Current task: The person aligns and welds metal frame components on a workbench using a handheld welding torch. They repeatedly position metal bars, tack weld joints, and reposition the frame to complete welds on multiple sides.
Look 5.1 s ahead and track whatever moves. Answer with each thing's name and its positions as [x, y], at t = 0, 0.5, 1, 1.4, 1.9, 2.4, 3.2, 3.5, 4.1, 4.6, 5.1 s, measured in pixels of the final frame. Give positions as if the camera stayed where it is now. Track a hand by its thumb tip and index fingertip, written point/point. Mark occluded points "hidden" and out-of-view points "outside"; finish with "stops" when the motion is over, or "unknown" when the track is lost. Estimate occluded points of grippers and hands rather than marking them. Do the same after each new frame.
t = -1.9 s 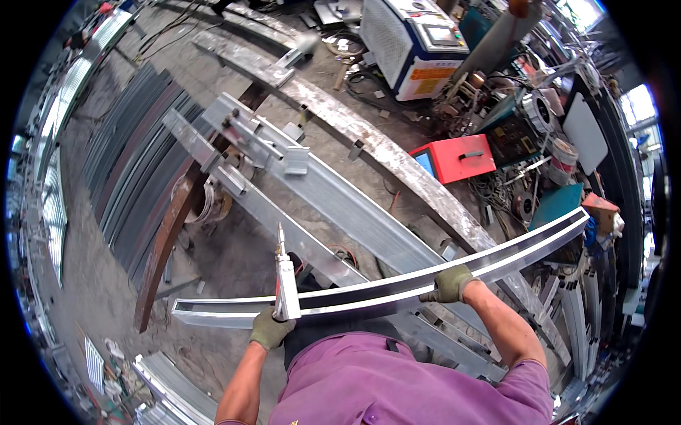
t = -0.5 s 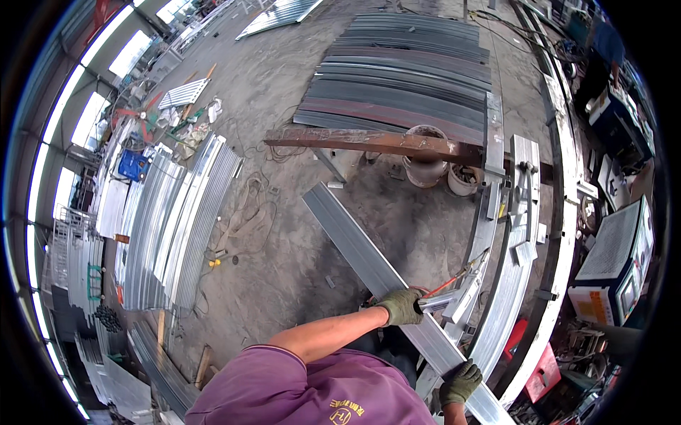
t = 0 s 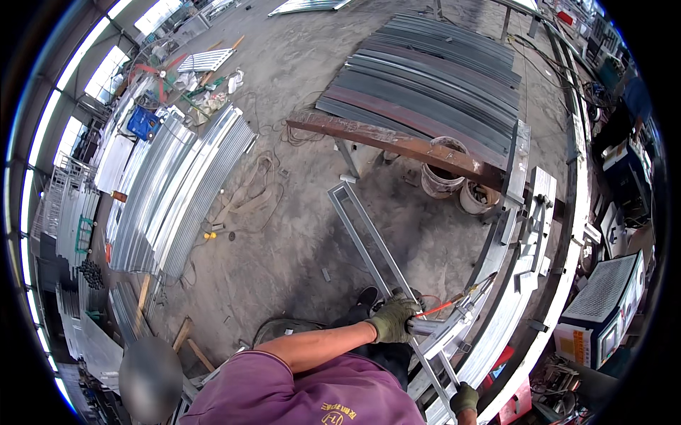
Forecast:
long rectangular silver metal frame: [408, 317] [410, 312] [396, 286] stops
silver handheld welding torch: [438, 324] [446, 315] [435, 265] [426, 261] [370, 220] [365, 231] [360, 227] [358, 226] stops
left hand: [412, 332]/[419, 315] [429, 335]/[426, 320] [427, 329]/[424, 314] [396, 328]/[405, 310] [352, 235]/[358, 228] [357, 234]/[365, 227] [352, 231]/[363, 227] [351, 231]/[362, 226] [351, 235]/[361, 229] stops
right hand: [459, 392]/[457, 389] [450, 370]/[469, 356] [417, 291]/[418, 287] [409, 281]/[415, 273] [354, 231]/[359, 233] [345, 240]/[352, 234] [339, 230]/[349, 225] [337, 229]/[344, 224] [333, 229]/[342, 224] stops

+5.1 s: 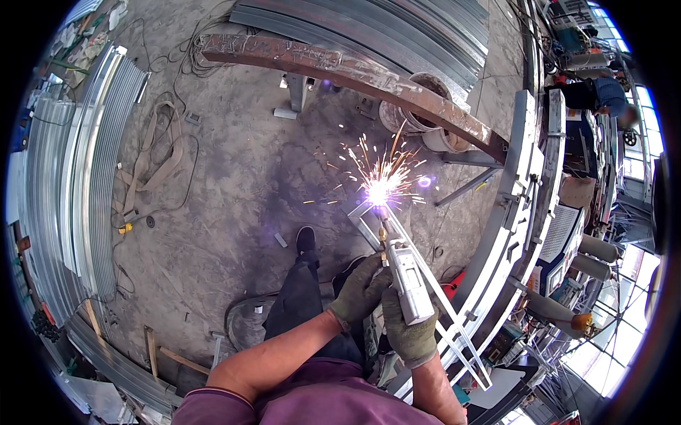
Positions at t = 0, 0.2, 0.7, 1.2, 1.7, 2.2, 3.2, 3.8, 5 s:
silver handheld welding torch: [404, 274] [405, 276] [403, 278] [423, 287] [482, 289] [398, 306] [304, 274] [299, 262] [295, 258]
left hand: [389, 275]/[392, 253] [389, 276]/[393, 254] [387, 279]/[392, 258] [399, 290]/[406, 277] [426, 355]/[424, 346] [308, 342]/[300, 345] [214, 274]/[202, 284] [210, 256]/[199, 268] [204, 249]/[190, 261]
right hand: [385, 295]/[389, 281] [385, 297]/[386, 285] [381, 303]/[384, 289] [404, 314]/[405, 305] [464, 306]/[461, 291] [367, 309]/[367, 305] [276, 258]/[279, 258] [268, 240]/[273, 241] [266, 234]/[270, 235]

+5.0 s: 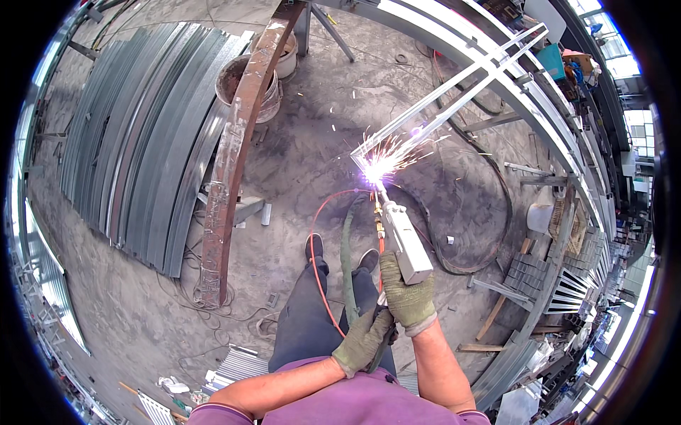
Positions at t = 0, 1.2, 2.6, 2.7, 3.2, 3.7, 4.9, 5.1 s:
silver handheld welding torch: [403, 236] [396, 247] [436, 238] [440, 234] [415, 226] [394, 209] [383, 206] [383, 206]
left hand: [390, 312]/[398, 321] [387, 319]/[395, 326] [373, 382]/[369, 370] [368, 370]/[367, 355] [232, 200]/[204, 179] [222, 186]/[198, 167] stops
right hand: [381, 263]/[383, 257] [379, 270]/[383, 262] [413, 259]/[419, 244] [415, 254]/[422, 239] [393, 242]/[399, 229] [373, 221]/[377, 213] [364, 211]/[368, 209] [363, 211]/[367, 210]

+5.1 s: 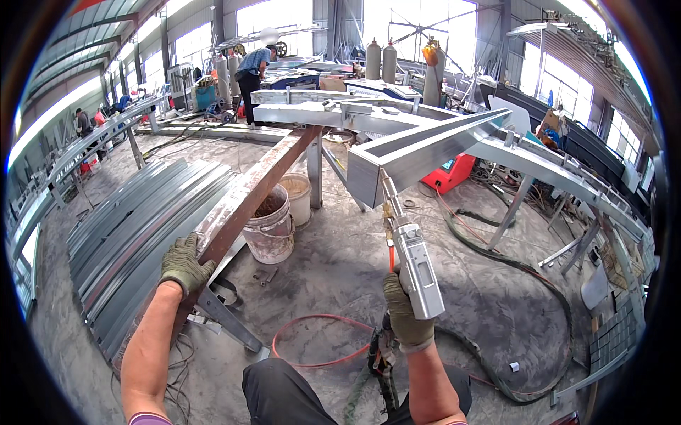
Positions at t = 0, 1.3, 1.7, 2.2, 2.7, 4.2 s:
silver handheld welding torch: [415, 262] [415, 261] [430, 268] [435, 269] [428, 262] [441, 266]
left hand: [212, 266]/[193, 234] [213, 265]/[194, 236] [226, 242]/[205, 216] [228, 242]/[210, 217] [225, 227]/[213, 206] [388, 183]/[381, 163]
right hand: [388, 281]/[392, 275] [389, 283]/[395, 266] [399, 287]/[408, 276] [398, 289]/[407, 279] [393, 283]/[402, 272] [410, 288]/[417, 279]

